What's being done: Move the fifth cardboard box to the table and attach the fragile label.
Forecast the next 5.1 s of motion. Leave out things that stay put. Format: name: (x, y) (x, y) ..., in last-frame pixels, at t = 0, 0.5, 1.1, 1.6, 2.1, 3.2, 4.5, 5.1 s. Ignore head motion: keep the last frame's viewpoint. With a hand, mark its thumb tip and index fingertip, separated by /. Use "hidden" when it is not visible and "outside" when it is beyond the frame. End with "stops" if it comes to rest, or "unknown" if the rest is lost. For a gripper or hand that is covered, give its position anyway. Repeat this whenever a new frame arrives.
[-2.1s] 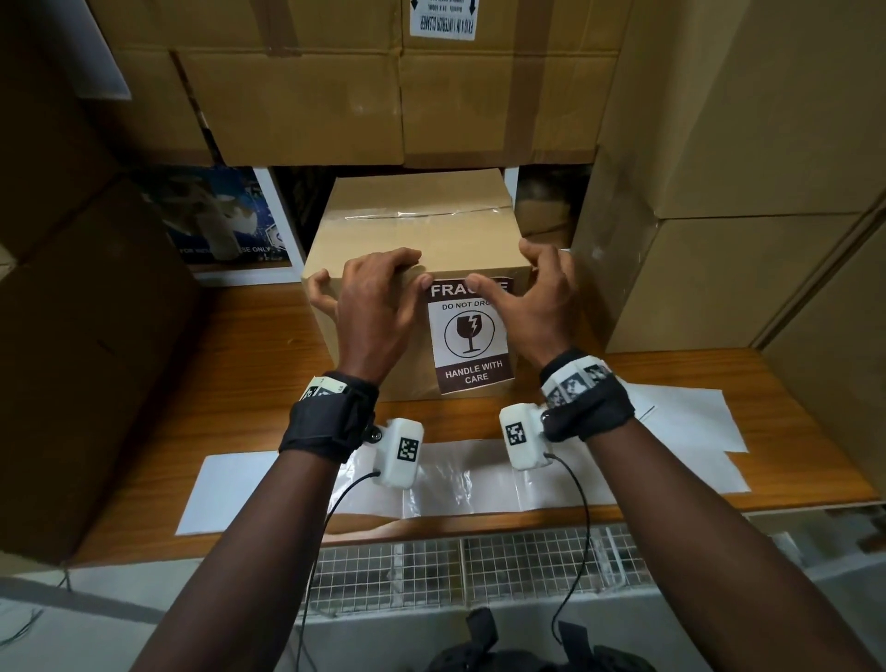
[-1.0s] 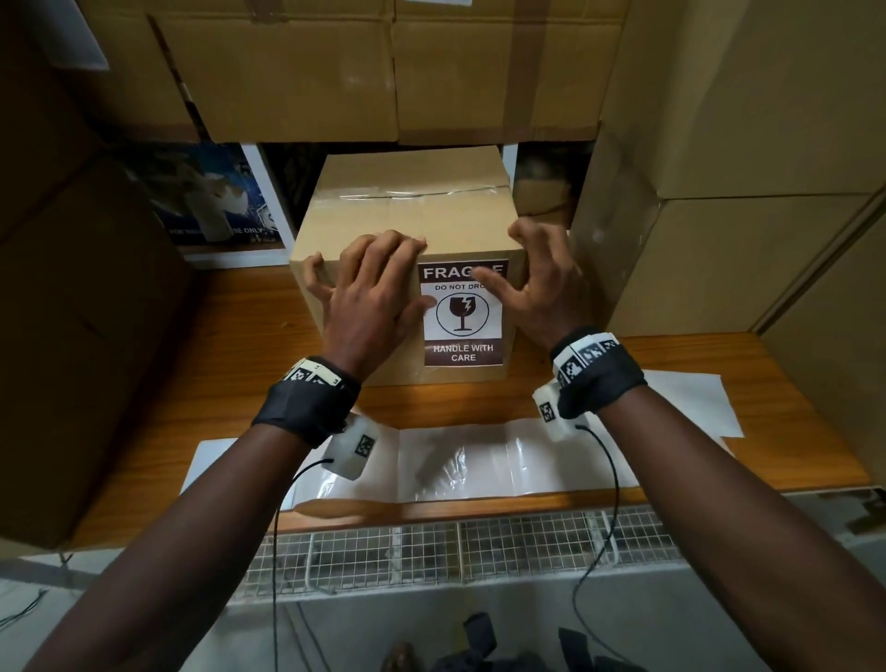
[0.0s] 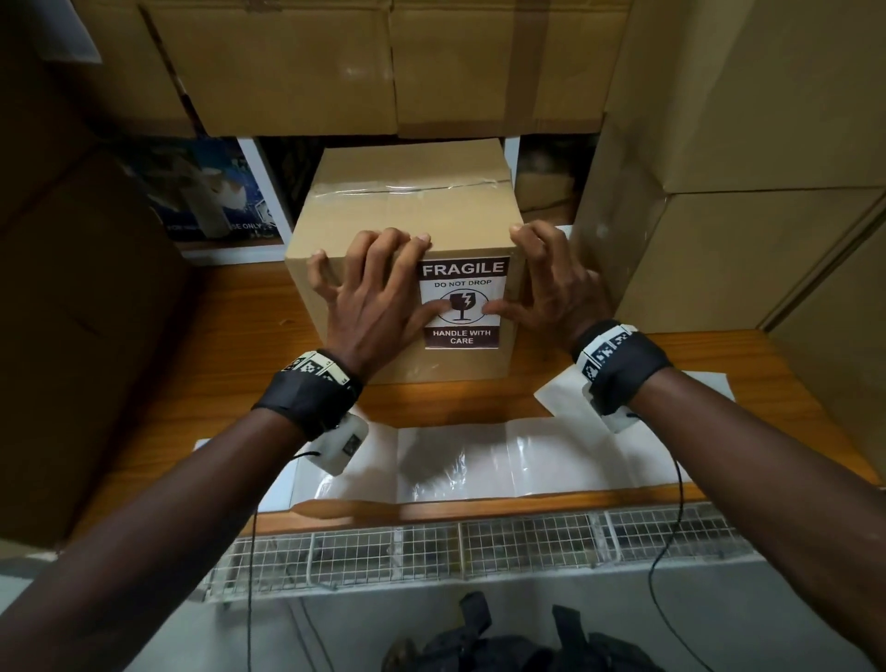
left hand: (447, 302)/(410, 240) (459, 323)/(402, 235) (461, 327)/(407, 232) (471, 335)/(410, 241) (431, 324)/(394, 247) (431, 275)/(406, 227) (410, 281)/(392, 232) (363, 327)/(335, 285)
right hand: (480, 304)/(513, 230) (458, 294)/(524, 239) (482, 323)/(515, 263) (488, 344)/(513, 294) (459, 331)/(501, 311) (484, 280)/(516, 324) (490, 270)/(514, 228) (474, 322)/(496, 282)

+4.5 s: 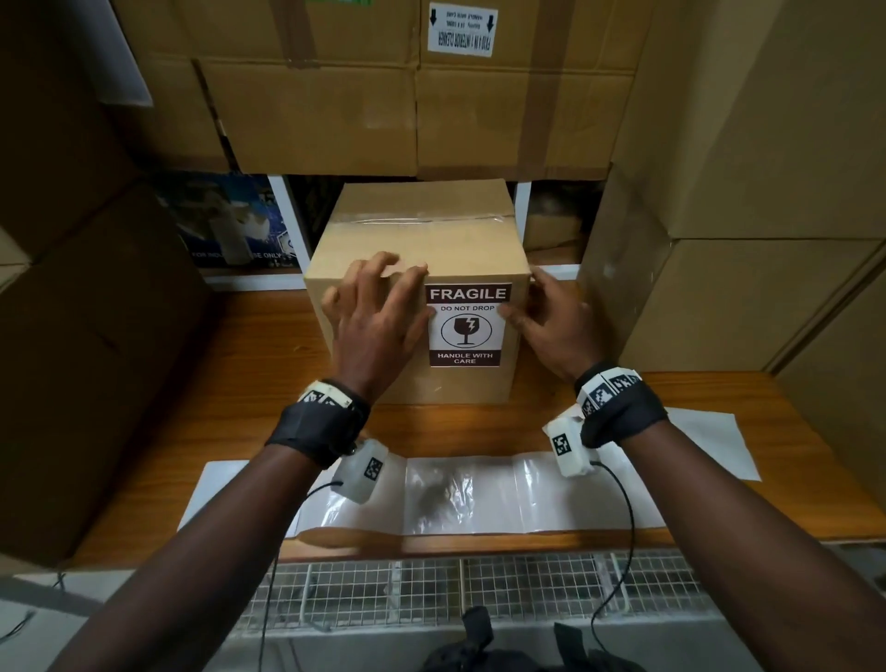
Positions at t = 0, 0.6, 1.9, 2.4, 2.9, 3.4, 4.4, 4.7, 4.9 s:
taped cardboard box: (419, 284) (422, 290) outside hidden outside outside outside outside outside
fragile label: (467, 326) (468, 325) hidden hidden outside outside outside outside outside
left hand: (426, 313)/(411, 266) (378, 356)/(352, 315) unknown
right hand: (503, 305)/(526, 266) (485, 354)/(507, 317) outside/(93, 410) unknown

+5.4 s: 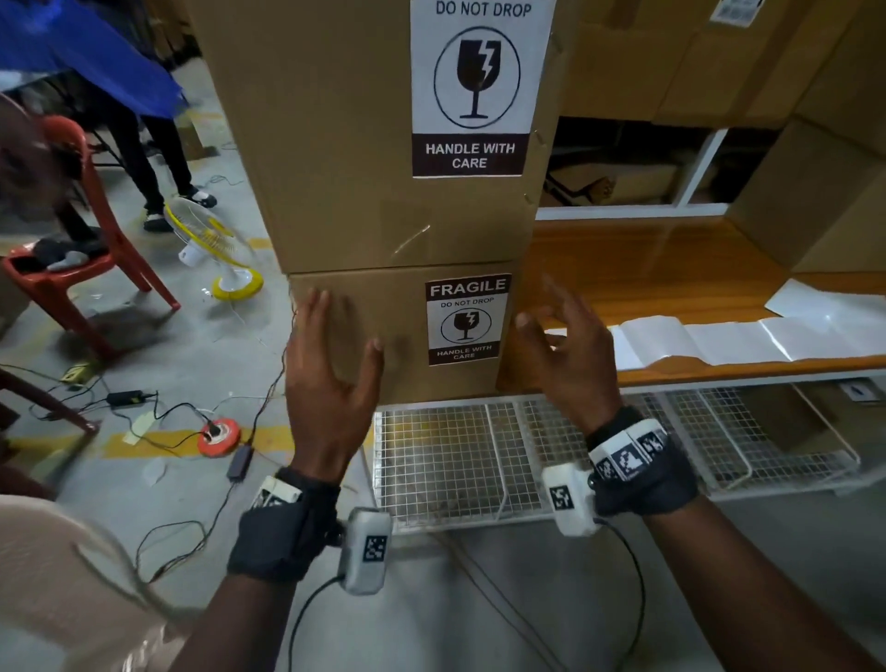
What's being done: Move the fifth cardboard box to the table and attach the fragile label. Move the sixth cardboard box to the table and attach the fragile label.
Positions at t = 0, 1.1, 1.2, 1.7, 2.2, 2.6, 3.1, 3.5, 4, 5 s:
taped cardboard box: (850, 83) (850, 83) (850, 83) (850, 83) (809, 103) (801, 108) (820, 102) (792, 92) (718, 167) (699, 202)
left hand: (371, 340)/(327, 298) outside outside outside outside outside outside outside/(882, 68) (801, 178)/(743, 168) (659, 248)/(638, 234)
right hand: (522, 315)/(545, 274) outside outside outside outside outside outside outside (874, 181)/(882, 144) (734, 244)/(750, 231)

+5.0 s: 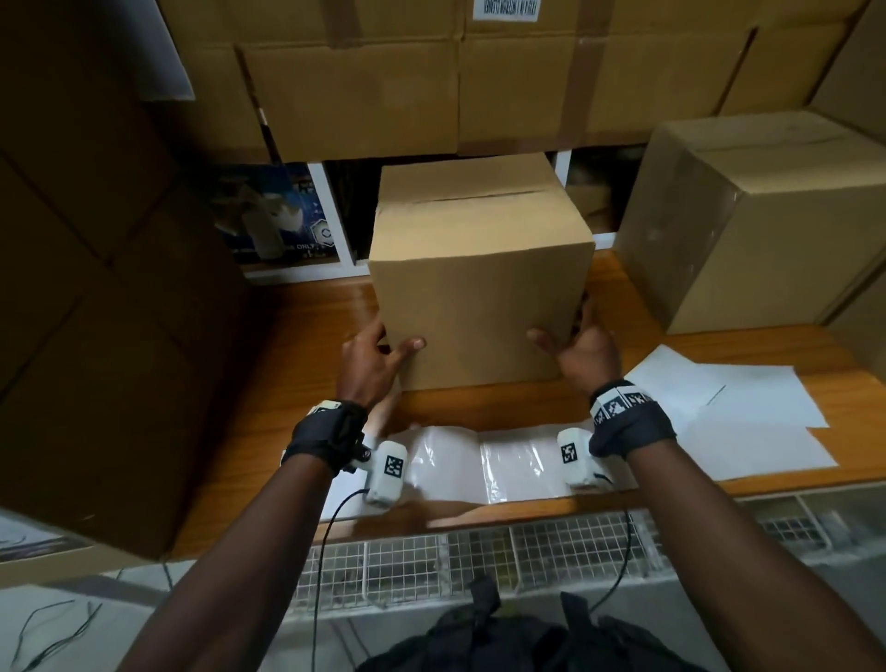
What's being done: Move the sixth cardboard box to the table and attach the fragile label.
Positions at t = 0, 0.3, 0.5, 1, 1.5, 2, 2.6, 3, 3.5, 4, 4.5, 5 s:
fragile label: hidden hidden hidden hidden hidden hidden (497, 457) (472, 461) (434, 458) (429, 463) (429, 463) (438, 473)
white label backing strip: (533, 461) (533, 461) (543, 464) (595, 450) (634, 443) (644, 440) (646, 439) (644, 439) (602, 442) (580, 443) (581, 443) (590, 451)
left hand: (419, 340)/(403, 317) (385, 385)/(375, 365) (365, 449)/(345, 435) (442, 472)/(408, 442) (524, 474)/(469, 441) (525, 485)/(463, 441) (450, 450)/(452, 456) (427, 445)/(432, 461) (346, 451)/(357, 459) (271, 493)/(283, 499) (345, 470)/(337, 458) (392, 475)/(388, 441)
right hand: (525, 327)/(571, 298) (534, 374)/(552, 358) (532, 448)/(544, 431) (605, 441)/(612, 424) (651, 429)/(656, 414) (520, 436)/(508, 432) (496, 455)/(496, 428) (473, 445)/(469, 417) (422, 461)/(420, 421) (398, 480)/(403, 436) (397, 483)/(402, 438) (418, 466)/(409, 436)

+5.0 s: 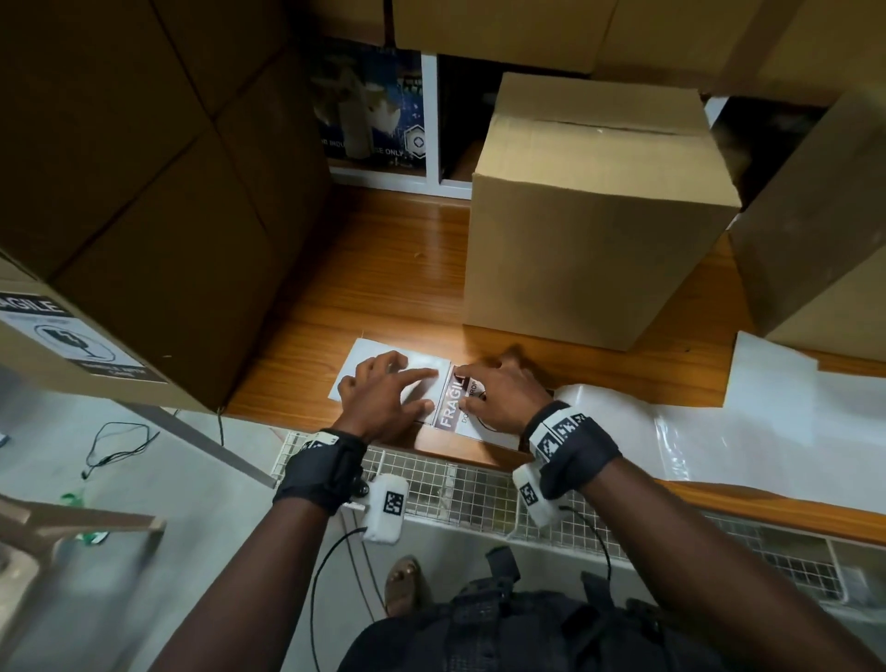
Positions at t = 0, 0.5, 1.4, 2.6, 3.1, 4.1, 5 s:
fragile label: (478, 412) (482, 408) (491, 410) (686, 402) (667, 360) (645, 286) (648, 279)
white label backing strip: (637, 436) (644, 437) (664, 437) (691, 440) stops
left hand: (434, 401)/(436, 368) (430, 405)/(432, 370) (431, 399)/(431, 370) (432, 402)/(435, 372) (616, 298)/(606, 280) (624, 225)/(613, 228) (631, 218)/(614, 227)
right hand: (460, 399)/(457, 369) (461, 378)/(449, 359) (479, 369)/(474, 369) (741, 330)/(733, 318) (728, 300)/(727, 286) (714, 231)/(716, 229) (714, 224)/(717, 226)

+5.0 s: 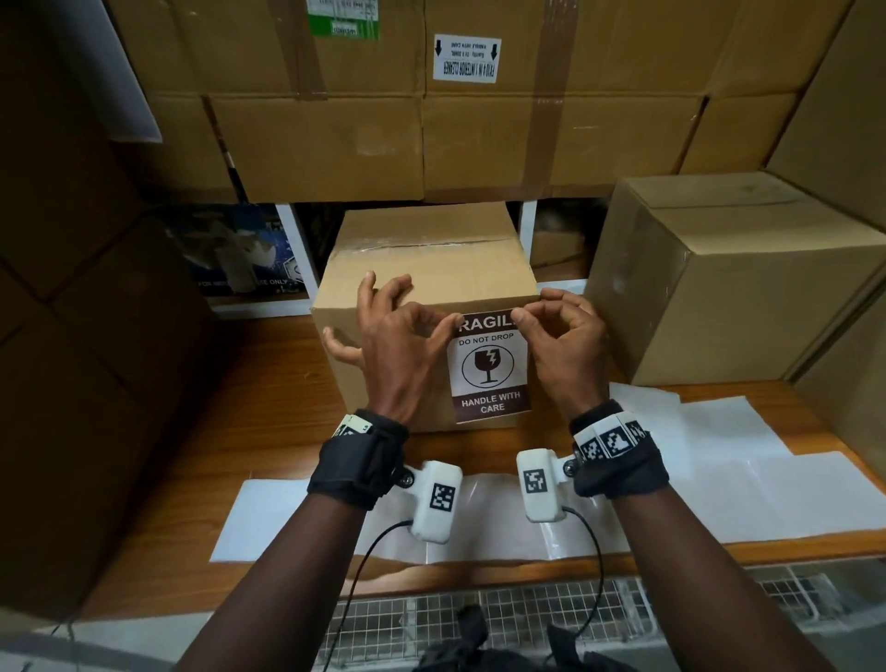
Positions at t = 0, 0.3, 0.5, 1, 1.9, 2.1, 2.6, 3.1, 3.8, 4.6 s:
left hand: (459, 318)/(444, 330) (457, 315)/(441, 329) (457, 315)/(442, 328) (460, 313)/(440, 331) (459, 313)/(442, 328) (458, 315)/(442, 326) (457, 313)/(424, 304) (455, 312)/(425, 292) (477, 365)/(423, 291) (469, 373)/(418, 291)
right hand: (526, 311)/(532, 311) (521, 311)/(526, 311) (521, 310)/(528, 311) (519, 307)/(525, 312) (517, 300)/(522, 307) (517, 307)/(525, 309) (479, 309)/(537, 274) (525, 305)/(534, 275) (501, 318)/(524, 280) (495, 334)/(546, 274)

